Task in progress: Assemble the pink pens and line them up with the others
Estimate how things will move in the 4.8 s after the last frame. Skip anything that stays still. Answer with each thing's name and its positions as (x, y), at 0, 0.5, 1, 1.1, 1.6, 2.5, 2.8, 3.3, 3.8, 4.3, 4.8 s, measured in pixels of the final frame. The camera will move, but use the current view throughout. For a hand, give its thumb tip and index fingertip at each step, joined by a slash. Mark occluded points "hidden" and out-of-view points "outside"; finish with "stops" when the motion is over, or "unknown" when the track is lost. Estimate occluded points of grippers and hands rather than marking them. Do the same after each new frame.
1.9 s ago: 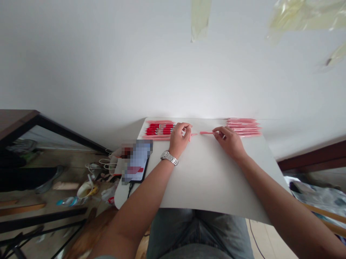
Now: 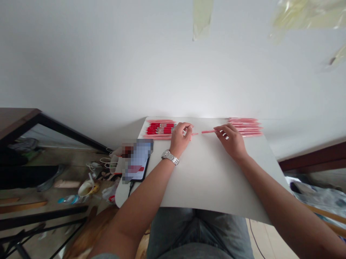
left hand: (191, 127)/(193, 129) (191, 127)/(193, 128) (190, 127)/(193, 128) (190, 127)/(193, 129) (191, 127)/(193, 129) (200, 133)/(201, 131) (199, 132)/(201, 130) (198, 131)/(200, 129) (193, 127)/(195, 125) (190, 125)/(192, 126) (188, 123)/(190, 127)
right hand: (217, 131)/(214, 130) (219, 130)/(215, 127) (218, 131)/(215, 128) (219, 130)/(215, 128) (218, 130)/(216, 129) (215, 133)/(214, 130) (213, 135)/(211, 133) (210, 138)/(208, 135) (211, 137)/(209, 134) (214, 136)/(212, 134) (214, 136)/(212, 134)

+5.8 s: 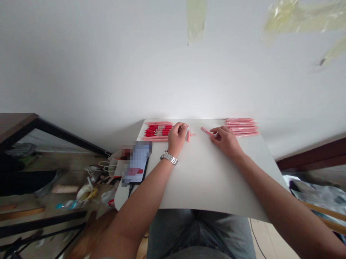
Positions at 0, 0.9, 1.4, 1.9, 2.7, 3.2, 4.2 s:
left hand: (185, 125)/(188, 128) (184, 125)/(187, 128) (184, 125)/(187, 128) (184, 125)/(187, 128) (184, 125)/(187, 128) (189, 131)/(190, 130) (193, 135)/(194, 131)

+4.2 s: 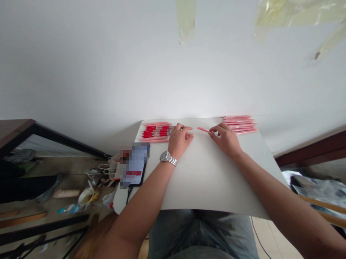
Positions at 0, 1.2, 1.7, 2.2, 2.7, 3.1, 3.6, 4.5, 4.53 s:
left hand: (191, 134)/(192, 130) (190, 131)/(190, 131) (186, 127)/(186, 126) (187, 126)/(188, 126) (185, 124)/(186, 127) (189, 125)/(187, 126) (190, 126)/(190, 127) (187, 125)/(190, 119) (187, 125)/(190, 120)

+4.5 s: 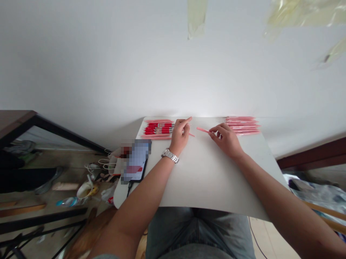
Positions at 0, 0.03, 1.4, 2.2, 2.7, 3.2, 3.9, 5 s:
pink pen barrel: (204, 130) (204, 130) (204, 129) (204, 130) (204, 130) (210, 126) (215, 125) (214, 125)
left hand: (189, 124)/(193, 118) (190, 124)/(193, 118) (195, 127)/(194, 127) (197, 127)/(197, 127) (195, 126)/(197, 125) (191, 131)/(195, 129) (192, 135)/(194, 134) (192, 128)/(193, 128)
right hand: (211, 133)/(210, 133) (211, 133)/(210, 132) (211, 132)/(210, 132) (211, 133)/(210, 132) (210, 133)/(209, 133) (212, 131)/(213, 131) stops

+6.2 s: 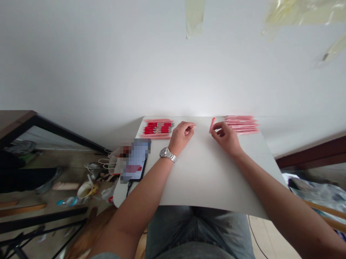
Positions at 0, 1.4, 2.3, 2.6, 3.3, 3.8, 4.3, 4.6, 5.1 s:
pink pen barrel: (212, 125) (205, 127) (203, 130) stops
left hand: (193, 129)/(196, 126) (191, 126)/(191, 122) (192, 125)/(189, 124) (191, 124)/(189, 124) (193, 126)/(192, 126) (196, 127)/(194, 127) stops
right hand: (210, 131)/(214, 130) (209, 132)/(209, 129) (208, 135)/(206, 131) stops

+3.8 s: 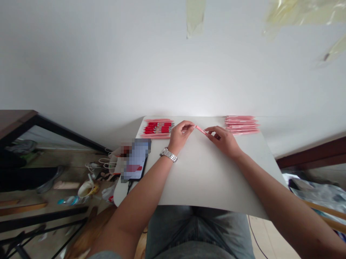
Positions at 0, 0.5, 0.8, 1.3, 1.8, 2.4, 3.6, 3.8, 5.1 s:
pink pen barrel: (202, 130) (202, 130) (202, 130) (202, 130) (203, 130) (209, 128) stops
left hand: (196, 127)/(194, 127) (196, 127)/(195, 127) (196, 127)/(195, 127) (196, 127)/(196, 127) (196, 128)/(198, 125) (191, 124)/(192, 124) (184, 128)/(184, 129) (184, 129)/(184, 130) (186, 129)/(181, 134)
right hand: (207, 135)/(205, 132) (208, 135)/(205, 132) (208, 135)/(205, 132) (208, 134)/(206, 132) (208, 135)/(206, 134) (209, 133)/(210, 133) stops

